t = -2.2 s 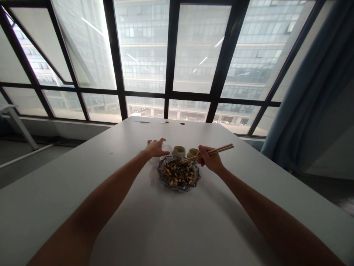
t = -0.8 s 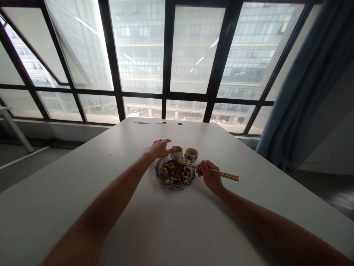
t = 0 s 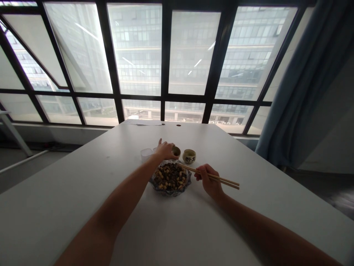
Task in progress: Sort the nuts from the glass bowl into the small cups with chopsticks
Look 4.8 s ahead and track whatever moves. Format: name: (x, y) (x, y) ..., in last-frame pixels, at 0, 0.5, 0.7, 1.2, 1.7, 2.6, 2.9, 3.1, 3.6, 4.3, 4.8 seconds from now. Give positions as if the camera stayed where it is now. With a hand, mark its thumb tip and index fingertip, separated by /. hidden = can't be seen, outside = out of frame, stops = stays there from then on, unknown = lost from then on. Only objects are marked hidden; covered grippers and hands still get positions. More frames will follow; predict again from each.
wooden chopsticks: (209, 176) (209, 177) (209, 178) (210, 176) (208, 159) (200, 155) (199, 155) (207, 152) (196, 157) stops
left hand: (178, 159)/(175, 147) (177, 157)/(181, 143) (178, 158)/(180, 145) (181, 157)/(176, 149) (149, 150)/(145, 143) (152, 158)/(147, 147) (154, 156)/(157, 151) (154, 156)/(158, 152) (154, 158)/(159, 155) (154, 160)/(152, 149) (153, 161)/(149, 149)
right hand: (200, 166)/(197, 173) (199, 168)/(197, 174) (199, 169)/(197, 175) (201, 167)/(198, 174) (201, 150)/(198, 156) (188, 150)/(192, 162) (189, 150)/(190, 159) (195, 142)/(198, 159) (185, 152)/(188, 162) (187, 150)/(190, 162) (183, 152)/(188, 161)

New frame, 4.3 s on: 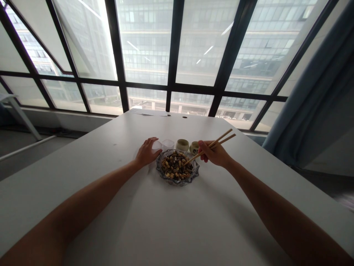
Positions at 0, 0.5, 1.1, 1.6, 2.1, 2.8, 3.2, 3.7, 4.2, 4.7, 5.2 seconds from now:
wooden chopsticks: (210, 149) (207, 149) (208, 147) (207, 149) (208, 148) (207, 157) (205, 160) (204, 160) (203, 160) (207, 163) (218, 168)
right hand: (198, 141)/(199, 154) (194, 143)/(197, 153) (199, 138)/(200, 152) (195, 143)/(196, 154) (200, 138)/(199, 151) (207, 143)/(203, 156) (208, 147)/(202, 159) (203, 149)/(201, 160) (202, 148)/(202, 159) (208, 153)/(204, 163) (213, 158)/(207, 164)

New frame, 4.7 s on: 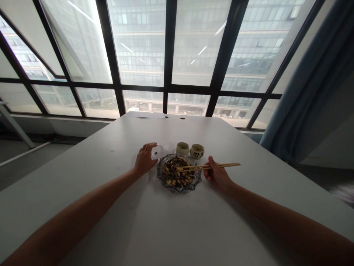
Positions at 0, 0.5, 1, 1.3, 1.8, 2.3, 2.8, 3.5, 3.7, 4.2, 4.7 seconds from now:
wooden chopsticks: (209, 167) (220, 172) (220, 181) (220, 179) (217, 171) (216, 169) (216, 170) (217, 173) (219, 171) (218, 169) (222, 175)
left hand: (156, 157)/(158, 146) (156, 154)/(151, 143) (156, 156)/(153, 144) (155, 155)/(156, 145) (156, 156)/(157, 145) (156, 157)/(157, 144) (158, 154)/(150, 144) (174, 151)/(168, 140) (171, 149)/(172, 133) (172, 149)/(169, 136) (183, 148)/(177, 137)
right hand: (209, 156)/(206, 166) (215, 163)/(209, 168) (207, 174)/(204, 176) (209, 169)/(205, 173) (213, 162)/(206, 168) (214, 160)/(207, 168) (213, 160)/(206, 167) (212, 163)/(205, 170) (215, 160)/(207, 168) (216, 159)/(208, 166) (212, 165)/(205, 171)

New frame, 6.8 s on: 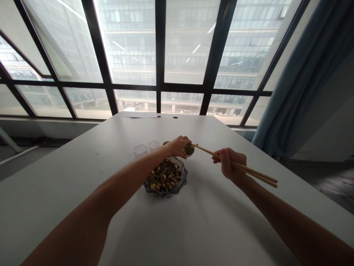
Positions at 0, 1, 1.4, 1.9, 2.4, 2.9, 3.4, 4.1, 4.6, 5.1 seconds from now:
wooden chopsticks: (235, 164) (217, 165) (208, 172) (209, 165) (210, 173) (209, 166) (203, 169) (205, 172) (203, 157) (206, 167)
left hand: (186, 158)/(193, 144) (172, 148)/(172, 142) (148, 165)/(156, 154) (148, 153)/(147, 144) (146, 153)/(140, 142) (147, 154)/(138, 143) (147, 154)/(139, 145) (148, 155)/(141, 145) (147, 155)/(139, 144) (145, 157)/(141, 144)
right hand: (221, 149)/(214, 157) (196, 160)/(200, 170) (191, 168)/(193, 174) (199, 157)/(196, 166) (195, 164)/(196, 174) (201, 157)/(198, 165) (202, 158)/(195, 166) (197, 164)/(193, 168) (198, 147)/(194, 154) (199, 157)/(195, 163)

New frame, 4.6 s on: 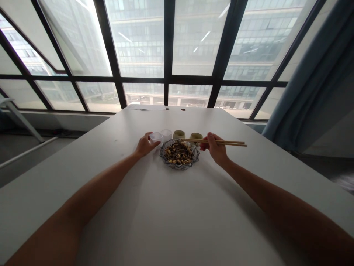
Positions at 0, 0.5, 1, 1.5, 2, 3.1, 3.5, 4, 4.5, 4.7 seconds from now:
wooden chopsticks: (213, 142) (215, 151) (213, 152) (213, 152) (214, 153) (214, 153) (212, 152) (214, 152) (211, 143) (207, 132)
green ceramic cup: (179, 135) (179, 135) (179, 135) (179, 135) (179, 135) (182, 135) (182, 136) (183, 128) (184, 131) (184, 131)
left hand: (159, 142)/(152, 133) (158, 144)/(154, 132) (159, 143)/(153, 132) (166, 133)/(159, 124) (167, 136)/(169, 124) (184, 139)/(180, 124) (184, 140)/(179, 126) (181, 135)/(184, 121) (185, 137)/(185, 123) (185, 138)/(184, 123)
right hand: (209, 133)/(204, 141) (210, 142)/(205, 148) (208, 143)/(203, 150) (207, 143)/(202, 150) (208, 143)/(202, 150) (207, 143)/(202, 150) (208, 143)/(202, 149) (211, 142)/(205, 149) (202, 134)/(201, 140) (199, 126)/(199, 133)

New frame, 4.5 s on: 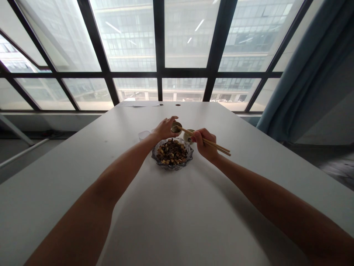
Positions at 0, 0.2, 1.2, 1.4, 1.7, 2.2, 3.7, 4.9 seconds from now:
wooden chopsticks: (204, 140) (199, 129) (206, 133) (206, 133) (207, 133) (210, 129) (200, 138) (208, 133)
clear plastic cup: hidden hidden (157, 134) (157, 134) (157, 134) (157, 134) (157, 134) (161, 127)
left hand: (178, 135)/(178, 119) (178, 135)/(177, 120) (151, 136)/(145, 127) (151, 141)/(142, 129) (150, 142)/(142, 132) (147, 142)/(144, 131) (148, 140)/(138, 131) (162, 134)/(163, 120)
right hand: (194, 131)/(193, 137) (191, 122)/(191, 130) (192, 130)/(194, 139) (193, 129)/(196, 138) (195, 128)/(196, 137) (202, 118)/(200, 130) (188, 134)/(189, 141) (196, 127)/(196, 138)

